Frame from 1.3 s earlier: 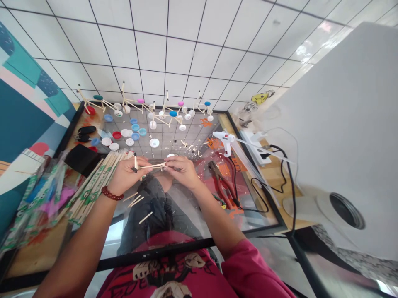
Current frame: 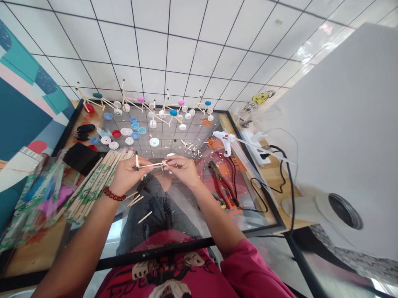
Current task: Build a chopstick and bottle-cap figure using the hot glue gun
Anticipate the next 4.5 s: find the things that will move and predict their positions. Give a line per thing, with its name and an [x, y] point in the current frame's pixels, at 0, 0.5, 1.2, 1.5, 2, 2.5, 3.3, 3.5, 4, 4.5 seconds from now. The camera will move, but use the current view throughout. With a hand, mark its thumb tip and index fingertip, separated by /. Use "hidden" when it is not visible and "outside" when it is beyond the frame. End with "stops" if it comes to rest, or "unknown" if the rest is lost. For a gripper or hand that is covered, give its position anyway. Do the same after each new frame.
chopstick tricycle figure with white bottle-cap wheels: [153, 166] [153, 164] [154, 163] [153, 162] [154, 162] [156, 162] [155, 161] [156, 161] stops
left hand: [153, 166]/[151, 166] [154, 165]/[152, 166] [155, 165]/[153, 164] [156, 164]/[152, 163] [157, 163]/[153, 161] [159, 164]/[153, 162] [157, 162]/[153, 161] [157, 163]/[153, 162] [159, 162]/[155, 161] [161, 164]/[156, 154]
right hand: [162, 167]/[163, 167] [161, 166]/[164, 163] [164, 165]/[164, 158] [163, 164]/[163, 155] [165, 163]/[165, 155] [170, 160]/[163, 160] [167, 165]/[162, 158] [167, 164]/[162, 158] [166, 163]/[165, 158] [168, 165]/[167, 155]

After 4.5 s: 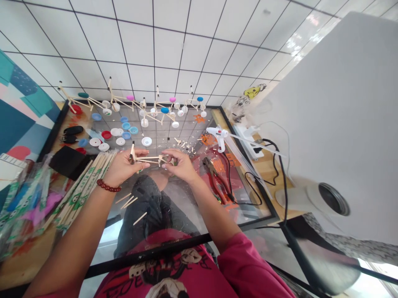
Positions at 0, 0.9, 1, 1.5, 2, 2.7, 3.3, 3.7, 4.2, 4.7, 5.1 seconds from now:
white hot glue gun: [219, 134] [219, 134] [219, 134] [219, 134] [219, 134] [219, 134] [219, 136] [214, 131] [204, 138] [180, 150] [176, 155]
left hand: [153, 164]/[148, 154] [145, 169]/[138, 149] [146, 169]/[139, 150] [146, 171]/[140, 154] [144, 171]/[138, 151] [145, 170]/[140, 156] stops
right hand: [161, 165]/[159, 155] [167, 165]/[163, 153] [165, 166]/[162, 154] [162, 164]/[160, 158] [161, 166]/[159, 158] [162, 165]/[159, 157] [214, 146]/[222, 143] [208, 136]/[210, 136] [204, 147]/[200, 145] [185, 157]/[183, 154] [183, 160]/[179, 154]

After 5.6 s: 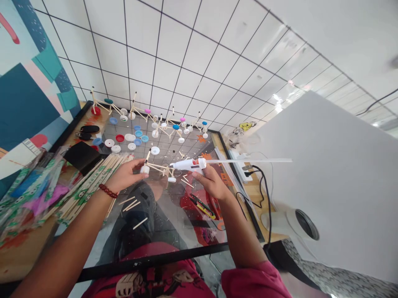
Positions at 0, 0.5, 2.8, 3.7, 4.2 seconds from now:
white hot glue gun: [190, 166] [189, 164] [220, 159] stops
left hand: [152, 176]/[150, 163] [151, 176]/[149, 165] [151, 176]/[148, 162] [151, 175]/[148, 161] [152, 173]/[147, 156]
right hand: [191, 172]/[185, 167] [190, 172]/[185, 167] [215, 169]/[219, 163] [168, 175]/[166, 168] [165, 175]/[163, 168]

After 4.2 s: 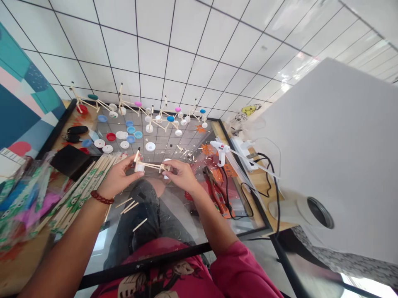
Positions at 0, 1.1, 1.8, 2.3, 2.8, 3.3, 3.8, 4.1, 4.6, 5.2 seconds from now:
left hand: [147, 172]/[141, 154] [149, 174]/[143, 160] [149, 178]/[141, 155] [148, 177]/[139, 152] [148, 176]/[139, 152] [148, 176]/[142, 158] [148, 176]/[142, 158] [148, 175]/[142, 158] [147, 177]/[137, 149] [128, 159]/[116, 149]
right hand: [162, 172]/[159, 165] [163, 172]/[160, 165] [163, 175]/[163, 158] [174, 172]/[172, 152] [166, 175]/[163, 160] [166, 172]/[161, 164] [167, 172]/[163, 163] [168, 172]/[163, 163] [177, 167]/[177, 154] [173, 169]/[171, 157]

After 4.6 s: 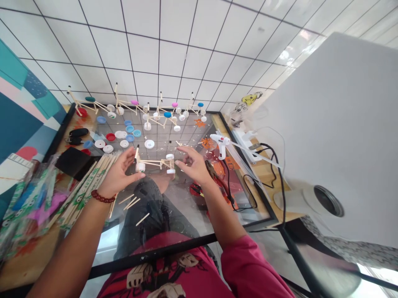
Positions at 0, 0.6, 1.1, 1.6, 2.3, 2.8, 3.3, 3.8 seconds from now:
left hand: [146, 173]/[136, 147] [126, 157]/[115, 148] [142, 172]/[133, 148] [145, 171]/[139, 153] [119, 170]/[114, 166] [110, 182]/[111, 184] [109, 173]/[108, 186] [111, 179]/[117, 181]
right hand: [176, 162]/[175, 149] [172, 165]/[170, 153] [164, 168]/[160, 159] [166, 167]/[160, 159] [185, 157]/[185, 146] [178, 180]/[175, 173] [177, 180]/[173, 178] [187, 169]/[183, 166]

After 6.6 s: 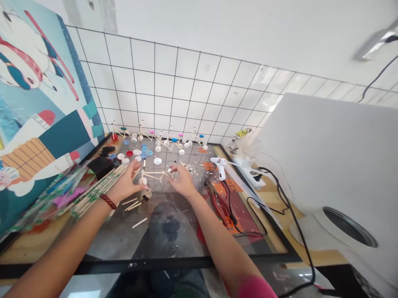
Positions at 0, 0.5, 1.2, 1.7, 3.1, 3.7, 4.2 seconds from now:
left hand: [149, 187]/[139, 160] [149, 180]/[145, 168] [150, 181]/[145, 166] [151, 181]/[146, 167] [148, 178]/[135, 159] [163, 167]/[158, 174] [166, 167]/[160, 175]
right hand: [169, 180]/[171, 174] [167, 178]/[167, 178] [168, 179]/[168, 170] [169, 180]/[168, 171] [167, 181]/[166, 176] [164, 180]/[162, 180] [166, 182]/[163, 182]

